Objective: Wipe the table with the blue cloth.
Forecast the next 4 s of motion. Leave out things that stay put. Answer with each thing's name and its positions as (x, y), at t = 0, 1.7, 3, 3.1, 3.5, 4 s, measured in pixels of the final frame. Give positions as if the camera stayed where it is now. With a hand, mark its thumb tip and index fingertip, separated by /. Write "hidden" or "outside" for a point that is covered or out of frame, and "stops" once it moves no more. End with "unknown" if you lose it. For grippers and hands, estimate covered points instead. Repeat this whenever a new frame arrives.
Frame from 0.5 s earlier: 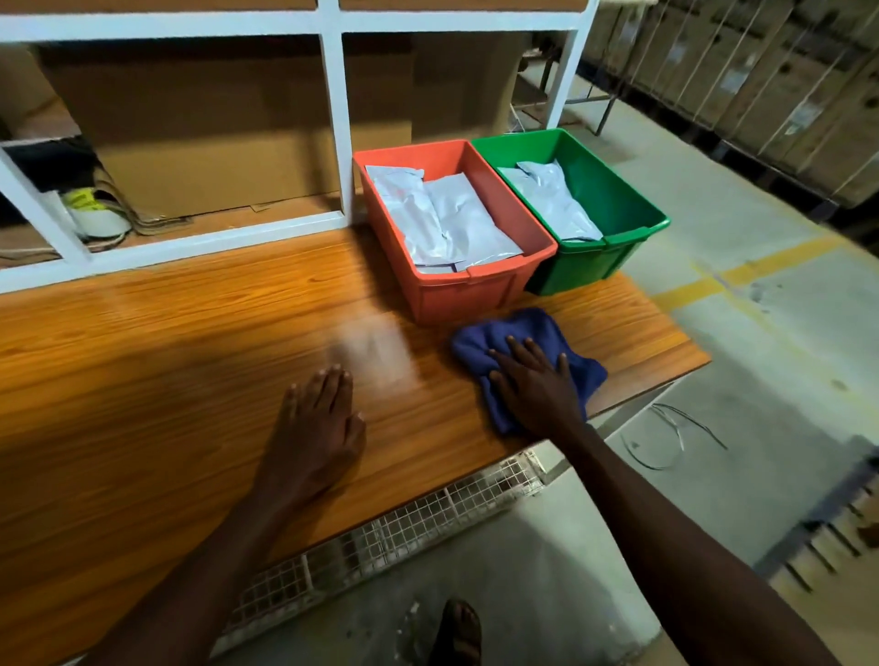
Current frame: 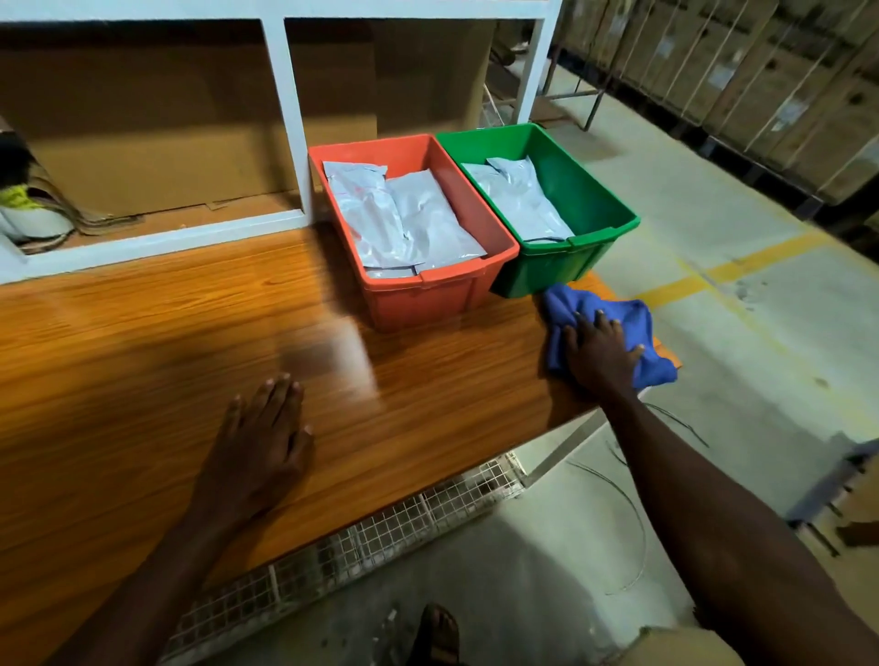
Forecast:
blue cloth: (607, 336) outside hidden hidden hidden outside
left hand: (309, 429)/(296, 385) outside unknown
right hand: (568, 330)/(576, 320) outside unknown

